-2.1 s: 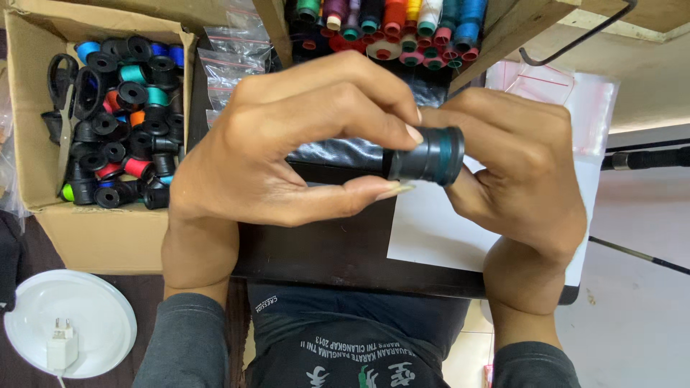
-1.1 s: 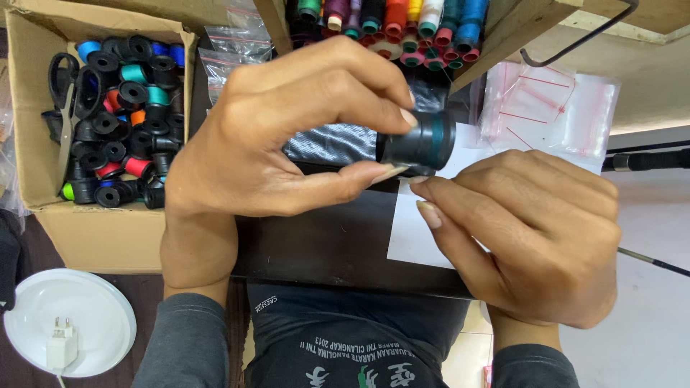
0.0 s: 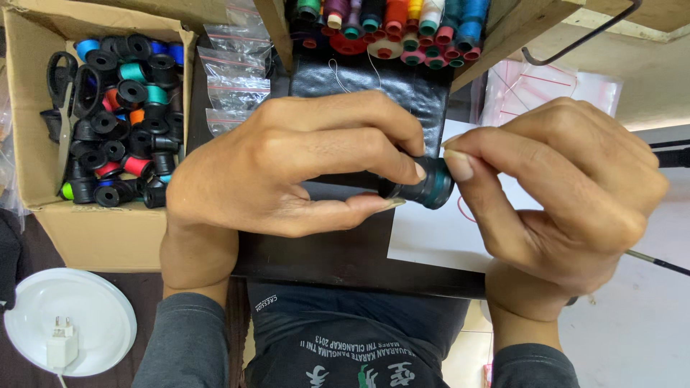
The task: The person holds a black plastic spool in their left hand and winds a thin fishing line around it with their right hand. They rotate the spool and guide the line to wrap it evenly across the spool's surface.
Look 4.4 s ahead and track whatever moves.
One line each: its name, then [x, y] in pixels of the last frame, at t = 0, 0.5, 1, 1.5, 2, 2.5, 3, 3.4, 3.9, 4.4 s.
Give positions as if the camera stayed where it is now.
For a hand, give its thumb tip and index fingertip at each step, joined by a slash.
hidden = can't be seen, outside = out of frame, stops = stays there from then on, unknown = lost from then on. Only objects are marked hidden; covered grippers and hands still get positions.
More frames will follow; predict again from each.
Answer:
black plastic spool with teal line: [420, 181] [422, 185] [432, 170] [417, 135] [422, 94] [429, 135] [426, 152] [420, 134] [419, 144] [424, 156]
thin teal fishing line: [441, 150] [435, 137] [425, 144] [416, 151] [406, 158] [433, 171] [448, 157] [439, 181] [458, 182] [462, 176]
left hand: [390, 201]/[411, 178] [391, 199]/[409, 184] [397, 192]/[412, 158] [389, 173]/[377, 104] [402, 126]/[401, 82] [406, 149]/[418, 139] [400, 165]/[414, 150] [402, 155]/[420, 117] [406, 166]/[421, 121] [410, 176]/[429, 138]
right hand: [460, 134]/[459, 143] [451, 114]/[447, 130] [457, 121]/[432, 124] [413, 145]/[436, 157] [421, 183]/[416, 173] [453, 177]/[451, 180] [467, 146]/[464, 158] [475, 186]/[471, 186] [500, 190]/[487, 179] [494, 158]/[490, 159]

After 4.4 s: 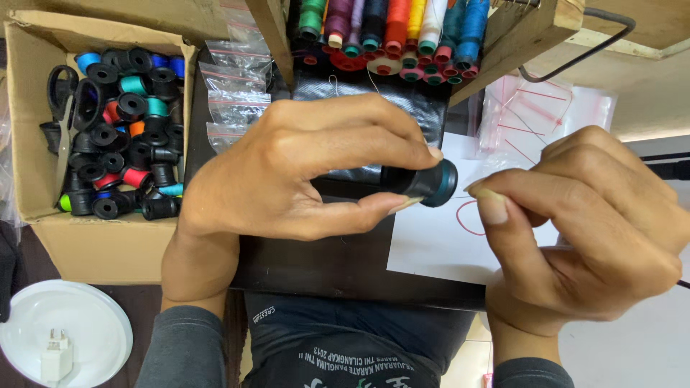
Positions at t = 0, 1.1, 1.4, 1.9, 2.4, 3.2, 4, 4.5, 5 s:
black plastic spool with teal line: [423, 180] [433, 150] [427, 129] [424, 142] [425, 182] [428, 198] [423, 167] [411, 129] [416, 143]
thin teal fishing line: [460, 197] [409, 182] [398, 179] [428, 199] [442, 203] [443, 162] hidden hidden [413, 186]
left hand: [409, 199]/[428, 162] [400, 176]/[411, 129] [404, 160]/[407, 115] [404, 168]/[410, 129] [398, 198]/[416, 178] [396, 210]/[416, 197] [387, 197]/[401, 151] [392, 157]/[387, 119] [397, 164]/[399, 132]
right hand: [491, 182]/[488, 180] [418, 176]/[425, 176] [411, 212]/[405, 193] [437, 235]/[429, 220] [459, 196]/[457, 202] [464, 137]/[452, 156] [447, 140]/[430, 149] [406, 183]/[405, 175] [416, 208]/[415, 204]

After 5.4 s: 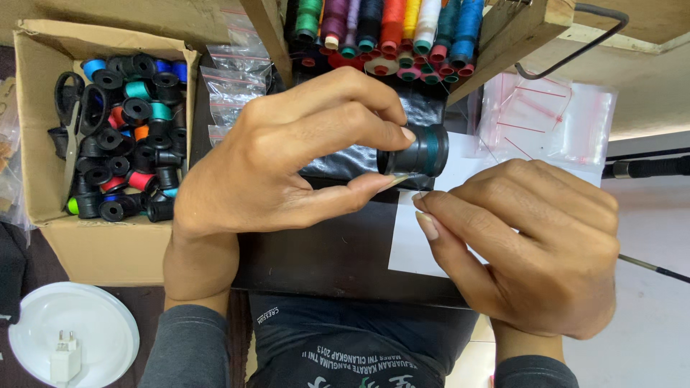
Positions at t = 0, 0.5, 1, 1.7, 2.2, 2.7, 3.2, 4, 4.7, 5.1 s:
black plastic spool with teal line: [414, 150] [413, 165] [412, 177] [417, 190] [422, 198] [420, 148] [410, 126] [414, 150] [416, 168] [421, 189]
thin teal fishing line: [416, 191] [428, 184] [432, 168] [431, 163] [424, 158] [413, 169] [402, 180] [442, 196] [448, 186] [440, 159]
left hand: [392, 172]/[397, 142] [390, 181]/[402, 156] [392, 188]/[404, 164] [388, 204]/[407, 184] [388, 220]/[407, 187] [394, 173]/[395, 128] [390, 151]/[394, 114] [397, 173]/[403, 137] [395, 185]/[409, 156] [395, 203]/[413, 182]
right hand: [426, 200]/[423, 205] [446, 170]/[447, 185] [450, 157]/[450, 167] [446, 139]/[443, 149] [443, 141]/[433, 150] [416, 155]/[432, 161] [411, 213]/[404, 193] [479, 200]/[469, 196] [475, 181]/[470, 179] [465, 139]/[453, 153]

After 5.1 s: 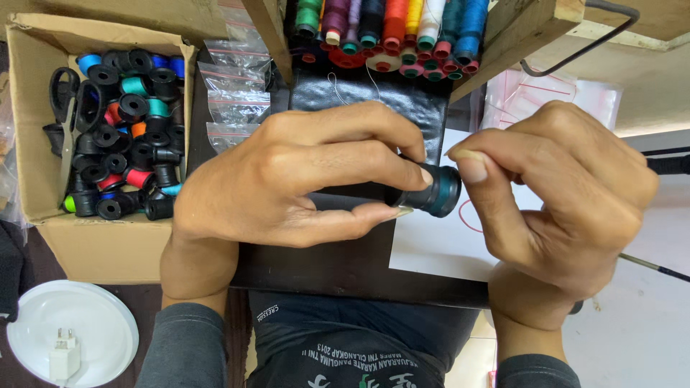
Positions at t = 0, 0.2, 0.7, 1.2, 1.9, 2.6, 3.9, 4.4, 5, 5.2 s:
black plastic spool with teal line: [427, 189] [427, 192] [430, 176] [415, 128] [419, 140] [420, 154] [420, 171] [418, 166] [422, 182] [426, 185]
thin teal fishing line: [445, 157] [442, 151] [425, 165] [409, 177] [440, 194] [455, 188] [462, 179] [459, 184] [456, 155] [454, 154]
left hand: [400, 204]/[418, 182] [398, 212]/[418, 185] [395, 204]/[416, 161] [391, 155]/[396, 114] [402, 162]/[409, 125] [404, 174]/[415, 133] [398, 190]/[417, 146] [403, 183]/[415, 140] [400, 202]/[419, 161] [399, 206]/[423, 168]
right hand: [472, 138]/[458, 151] [463, 133]/[459, 145] [445, 144]/[432, 137] [412, 202]/[411, 193] [466, 218]/[459, 209] [498, 192]/[483, 184] [501, 151]/[482, 162] [496, 167]/[481, 175] [483, 123]/[469, 145] [479, 123]/[466, 144]

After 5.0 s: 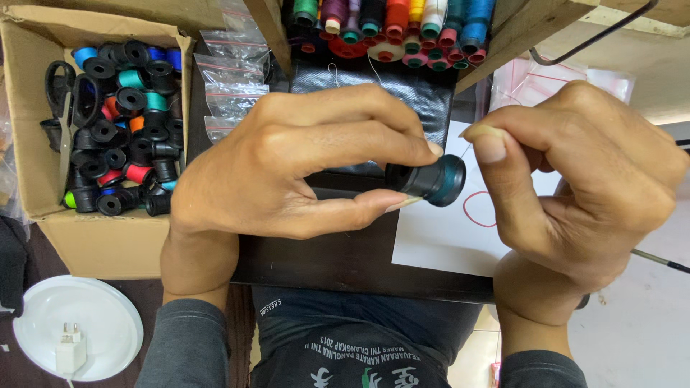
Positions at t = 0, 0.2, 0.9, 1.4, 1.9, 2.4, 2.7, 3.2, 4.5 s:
black plastic spool with teal line: [428, 178] [432, 181] [441, 186] [434, 137] [423, 136] [423, 155] [421, 162] [424, 183] [440, 187]
thin teal fishing line: [464, 149] [461, 147] [450, 138] [432, 156] [414, 174] [428, 191] [434, 179] [442, 158] hidden
left hand: [405, 199]/[425, 155] [404, 203]/[429, 163] [403, 206]/[435, 177] [400, 161]/[411, 114] [400, 164]/[410, 121] [392, 170]/[409, 147] [394, 174]/[412, 155] [393, 195]/[419, 181] [413, 218]/[422, 172]
right hand: [493, 114]/[477, 137] [489, 114]/[474, 137] [474, 106]/[466, 132] [424, 138]/[433, 144] [423, 200]/[422, 189] [445, 195]/[443, 208] [445, 185]/[452, 179] [465, 146]/[457, 152] [458, 146]/[428, 138]

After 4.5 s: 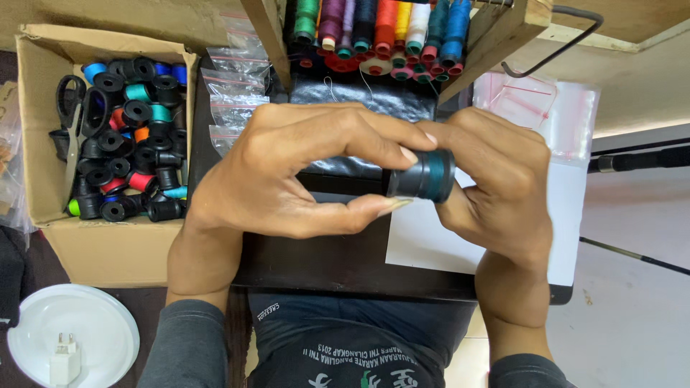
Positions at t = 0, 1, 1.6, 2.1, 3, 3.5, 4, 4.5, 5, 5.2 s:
black plastic spool with teal line: [420, 176] [386, 216] [379, 252] [391, 247] [373, 227] [365, 236] [361, 258] [362, 285] [389, 261] [407, 253]
thin teal fishing line: hidden [376, 243] [388, 271] [396, 218] hidden hidden [360, 281] [381, 297] [394, 231] [406, 207]
left hand: [399, 203]/[405, 163] [375, 236]/[378, 201] [367, 269]/[373, 239] [376, 264]/[381, 236] [360, 245]/[360, 217] [353, 252]/[351, 222] [350, 274]/[351, 245] [345, 304]/[354, 271] [369, 281]/[376, 248] [384, 273]/[396, 242]
right hand: [439, 146]/[413, 140] [387, 262]/[379, 254] [402, 271]/[397, 276] [412, 208]/[403, 210] [384, 223]/[381, 231] [369, 260]/[368, 260] [368, 296]/[363, 296] [392, 297]/[390, 302] [410, 214]/[406, 221] [422, 194]/[415, 199]

